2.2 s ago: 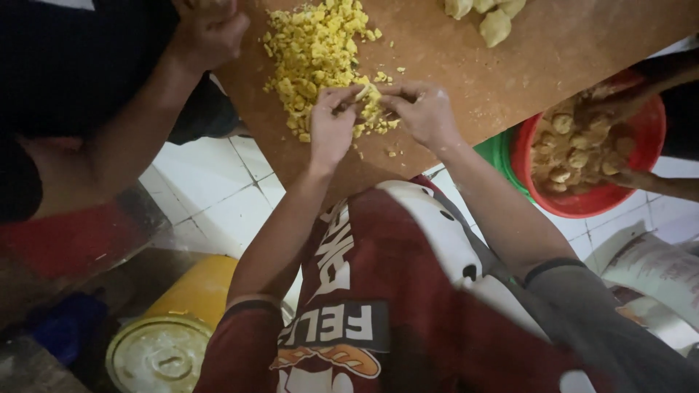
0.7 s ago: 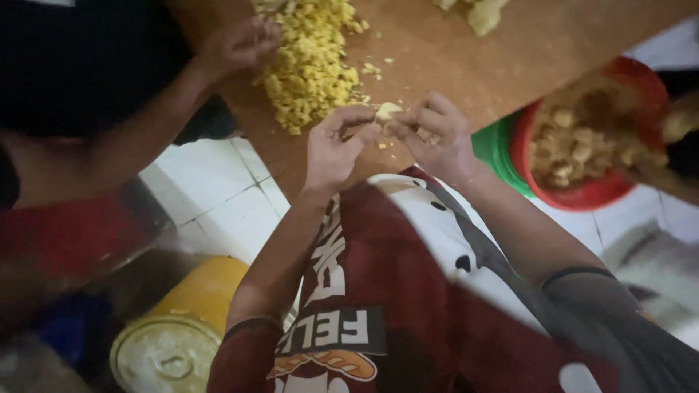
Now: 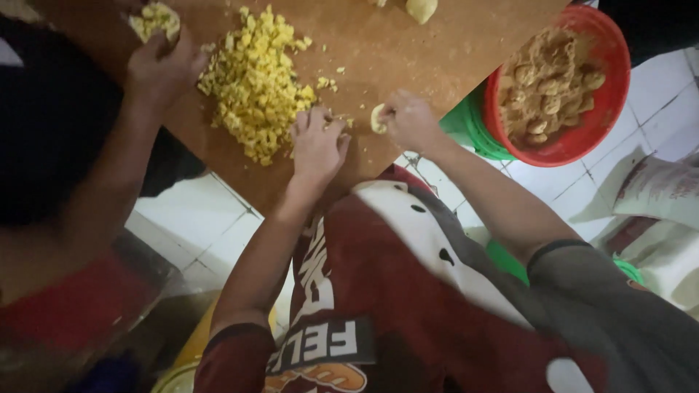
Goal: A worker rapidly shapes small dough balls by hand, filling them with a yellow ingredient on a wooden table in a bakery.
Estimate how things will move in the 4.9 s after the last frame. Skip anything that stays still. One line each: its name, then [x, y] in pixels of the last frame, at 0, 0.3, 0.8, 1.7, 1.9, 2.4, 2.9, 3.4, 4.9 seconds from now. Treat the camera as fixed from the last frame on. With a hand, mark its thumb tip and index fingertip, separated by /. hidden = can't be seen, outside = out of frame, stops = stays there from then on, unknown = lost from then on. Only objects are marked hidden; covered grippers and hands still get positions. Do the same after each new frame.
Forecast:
small pale dough ball: [379, 118] [384, 120] [526, 95] [554, 76] [554, 76] [554, 76] hidden hidden hidden
small pale dough ball: hidden hidden [429, 35] [390, 105] [359, 143] [250, 189] [313, 123] [300, 154] [322, 110]
left hand: [347, 137]/[342, 129] [384, 70]/[378, 55] [428, 40]/[435, 28] [368, 176]/[358, 161] [354, 165]/[335, 139] [252, 190]/[244, 176] [321, 124]/[310, 114] [295, 151]/[282, 144] [326, 112]/[316, 98]
right hand: [381, 116]/[387, 114] [379, 124]/[379, 117] [526, 119]/[526, 107] [373, 80]/[390, 50] [361, 145]/[363, 127] [304, 68]/[296, 60] [321, 135]/[315, 122] [338, 144]/[333, 123] [331, 105]/[332, 105]

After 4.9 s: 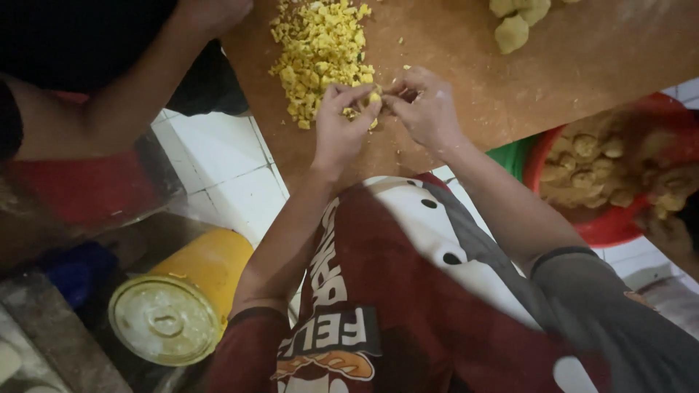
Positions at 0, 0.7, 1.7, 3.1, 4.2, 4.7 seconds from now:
small pale dough ball: [374, 98] [373, 106] [420, 141] [425, 146] hidden hidden
small pale dough ball: hidden hidden hidden hidden [447, 98] [476, 119]
left hand: [376, 101]/[372, 85] [368, 132]/[368, 124] outside [455, 218]/[453, 198] [439, 103]/[434, 65] [456, 64]/[458, 40]
right hand: [384, 97]/[384, 97] [378, 124]/[375, 127] [424, 144]/[425, 148] [427, 148]/[439, 146] [476, 93]/[471, 64] [469, 124]/[479, 109]

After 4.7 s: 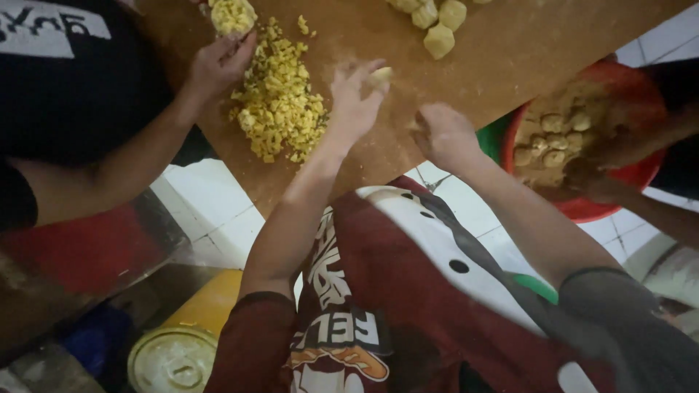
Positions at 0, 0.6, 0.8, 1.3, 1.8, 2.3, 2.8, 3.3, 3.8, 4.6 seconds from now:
small pale dough ball: [418, 126] [402, 126] [328, 167] [258, 172] [309, 132] [294, 132] [299, 128] [304, 127] [354, 147] [353, 155]
pale dough piece: [379, 76] [388, 83] [388, 83] [388, 83] [388, 83] [388, 83] [388, 83] [388, 83] [388, 83] [389, 98]
left hand: [380, 83]/[379, 62] [334, 193]/[333, 171] [326, 189]/[310, 162] [254, 173]/[249, 161] [320, 137]/[304, 119] [298, 139]/[292, 119] [302, 135]/[298, 116] [302, 146]/[301, 129] [317, 159]/[299, 143] [378, 103]/[393, 82]
right hand: [412, 132]/[419, 116] [399, 127]/[421, 113] [337, 168]/[350, 155] [300, 143]/[300, 135] [322, 140]/[307, 125] [296, 132]/[294, 124] [303, 129]/[301, 128] [312, 142]/[312, 146] [353, 147]/[355, 143] [358, 141]/[361, 129]

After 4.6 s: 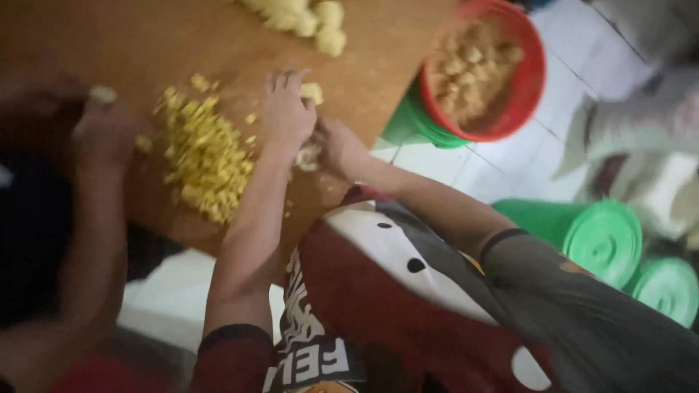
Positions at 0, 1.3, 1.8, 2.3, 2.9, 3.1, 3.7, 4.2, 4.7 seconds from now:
pale dough piece: [310, 95] [336, 129] [247, 244] [254, 174] [260, 191] [255, 203] [250, 178] [273, 156] [290, 149]
left hand: [306, 100]/[308, 75] [345, 198]/[325, 176] [234, 258]/[224, 249] [258, 187]/[243, 178] [241, 199]/[237, 193] [241, 214]/[231, 211] [245, 193]/[228, 179] [267, 178]/[251, 154] [276, 171]/[258, 154]
right hand: [307, 142]/[303, 130] [337, 140]/[347, 124] [231, 188]/[216, 174] [249, 191]/[229, 178] [238, 179]/[234, 172] [210, 170]/[206, 169] [251, 181]/[236, 159] [274, 178]/[248, 149] [289, 156]/[284, 146]

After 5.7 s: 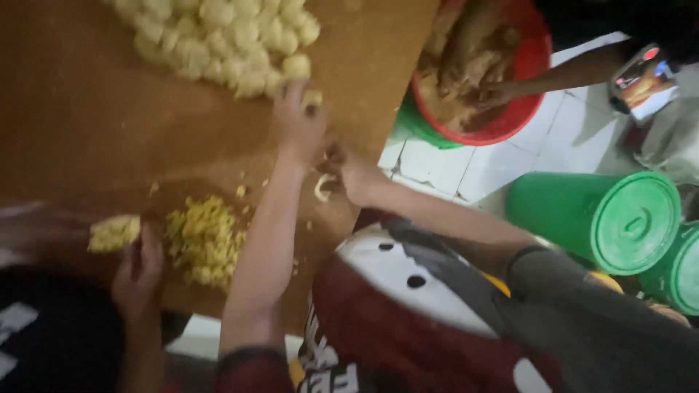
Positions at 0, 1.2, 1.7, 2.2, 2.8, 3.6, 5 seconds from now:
small pale dough ball: [311, 100] [299, 217] [281, 288] [234, 335] [251, 247] [239, 268] [311, 194]
left hand: [313, 106]/[310, 84] [288, 291]/[290, 290] [281, 293]/[273, 278] [230, 338]/[223, 332] [261, 238]/[242, 232] [242, 275]/[233, 272] [299, 254]/[286, 249]
right hand: [316, 192]/[320, 181] [272, 226]/[252, 182] [275, 293]/[281, 278] [226, 270]/[218, 268] [262, 256]/[247, 256] [253, 274]/[230, 263] [315, 201]/[318, 193]

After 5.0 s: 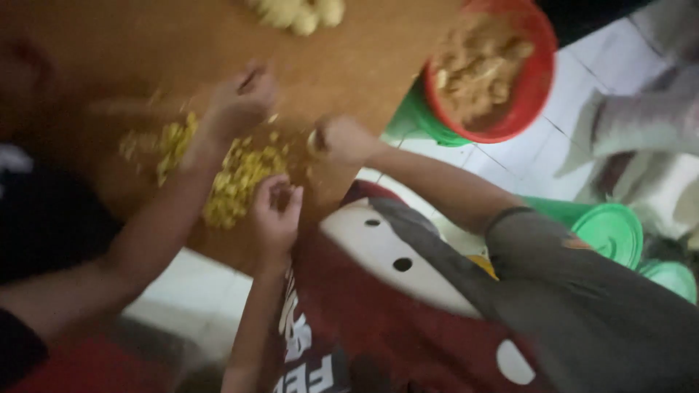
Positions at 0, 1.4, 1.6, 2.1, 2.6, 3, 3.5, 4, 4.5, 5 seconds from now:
small pale dough ball: hidden [336, 110] [332, 114] [278, 193] [219, 237] [241, 178] [244, 202] [249, 186] [237, 167] [249, 180]
left hand: [298, 189]/[286, 180] [287, 208]/[267, 201] [291, 209]/[274, 203] [278, 210]/[254, 194] [216, 234]/[212, 229] [251, 175]/[248, 167] [242, 204]/[221, 198] [253, 184]/[234, 175] [246, 180]/[230, 161] [256, 189]/[240, 174]
right hand: [319, 148]/[323, 142] [330, 119]/[334, 110] [291, 104]/[301, 81] [286, 194]/[280, 179] [209, 160]/[211, 161] [256, 181]/[230, 169] [251, 151]/[241, 139] [254, 183]/[248, 180] [253, 171]/[247, 155] [264, 181]/[256, 182]

